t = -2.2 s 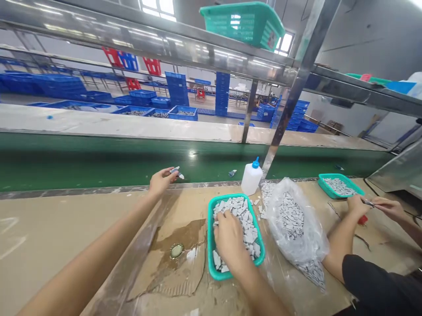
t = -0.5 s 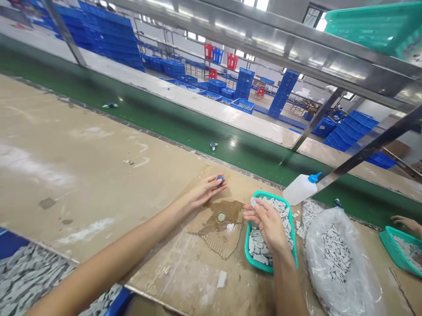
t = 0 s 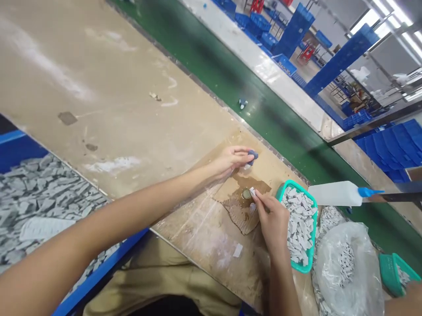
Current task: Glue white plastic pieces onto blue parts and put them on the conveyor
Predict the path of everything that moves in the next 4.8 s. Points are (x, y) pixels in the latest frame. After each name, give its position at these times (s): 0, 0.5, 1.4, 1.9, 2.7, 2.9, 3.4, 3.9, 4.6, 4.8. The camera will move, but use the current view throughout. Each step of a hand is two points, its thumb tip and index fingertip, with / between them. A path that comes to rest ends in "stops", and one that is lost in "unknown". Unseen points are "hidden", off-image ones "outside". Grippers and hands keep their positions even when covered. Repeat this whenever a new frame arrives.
blue plastic part: (253, 156) (254, 157) (261, 188) (261, 193) (246, 177) (241, 167) (262, 139) (253, 119) stops
blue plastic part: hidden hidden hidden hidden hidden (330, 180) (330, 180) (330, 180) (304, 159) (286, 170)
small white plastic piece: (253, 191) (254, 194) (273, 194) (264, 193) (248, 171) (243, 160) (264, 140) (257, 120) stops
left hand: (255, 159)/(253, 153) (256, 159)/(255, 153) (259, 195)/(262, 186) (262, 198)/(264, 191) (254, 182)/(258, 173) (249, 172)/(252, 163) (284, 147)/(277, 141) (294, 160)/(306, 160) (303, 164)/(288, 160) (282, 171)/(272, 169)
right hand: (256, 196)/(251, 192) (248, 198)/(248, 195) (276, 198)/(273, 190) (272, 200)/(267, 189) (294, 200)/(288, 187) (298, 205)/(292, 195) (284, 207)/(278, 205) (304, 201)/(303, 197) (313, 199)/(302, 195) (304, 203)/(293, 195)

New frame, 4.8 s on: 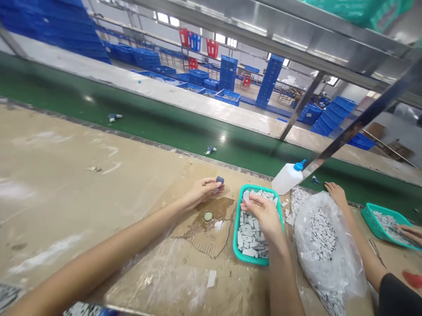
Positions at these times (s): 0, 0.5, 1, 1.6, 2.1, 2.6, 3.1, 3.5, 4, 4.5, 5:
blue plastic part: (220, 181) (205, 183) (210, 183) (216, 190) (226, 207) (225, 209) (217, 200) (209, 191) (216, 156) (200, 148) (200, 148)
blue plastic part: hidden hidden hidden hidden hidden (265, 167) (265, 167) (265, 167) (265, 167) (251, 164) (235, 161)
small white plastic piece: (246, 197) (228, 212) (231, 212) (244, 200) (241, 203) (232, 206) (219, 193) (211, 185) (219, 158) (205, 148) (205, 148)
left hand: (222, 183)/(222, 184) (203, 189)/(205, 185) (203, 187)/(204, 186) (207, 196)/(207, 193) (211, 216)/(214, 208) (213, 214)/(213, 209) (210, 199)/(215, 189) (200, 195)/(202, 184) (220, 157)/(219, 155) (250, 160)/(260, 162) (238, 166)/(233, 164)
right hand: (244, 201)/(242, 198) (209, 218)/(205, 219) (204, 221)/(204, 218) (218, 209)/(216, 201) (220, 209)/(215, 202) (221, 213)/(209, 206) (231, 207)/(221, 194) (244, 219)/(236, 216) (247, 213)/(241, 214) (251, 212)/(245, 204) (250, 208)/(246, 199)

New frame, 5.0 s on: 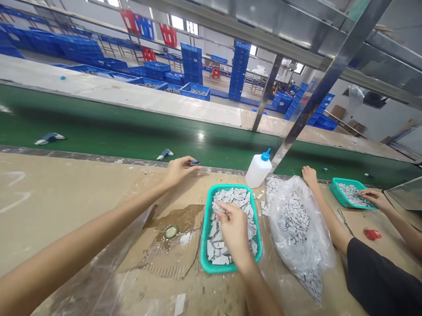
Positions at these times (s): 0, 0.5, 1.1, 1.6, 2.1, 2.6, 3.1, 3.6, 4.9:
blue plastic part: (194, 162) (124, 218) (121, 218) (125, 217) (137, 223) (142, 241) (139, 242) (124, 232) (199, 156)
small white plastic piece: (217, 206) (156, 235) (149, 239) (145, 242) (148, 232) (133, 239) (134, 237) (129, 222) (202, 153)
left hand: (203, 167)/(198, 165) (139, 217)/(156, 198) (117, 225)/(139, 210) (120, 222)/(139, 211) (144, 228)/(148, 219) (146, 251)/(151, 238) (149, 246)/(151, 238) (134, 229)/(144, 216) (256, 182)/(250, 157)
right hand: (219, 212)/(214, 203) (175, 230)/(165, 228) (163, 241)/(162, 238) (160, 243)/(158, 242) (165, 234)/(162, 227) (163, 237)/(144, 233) (167, 238)/(138, 238) (188, 215)/(186, 198) (223, 219)/(212, 212)

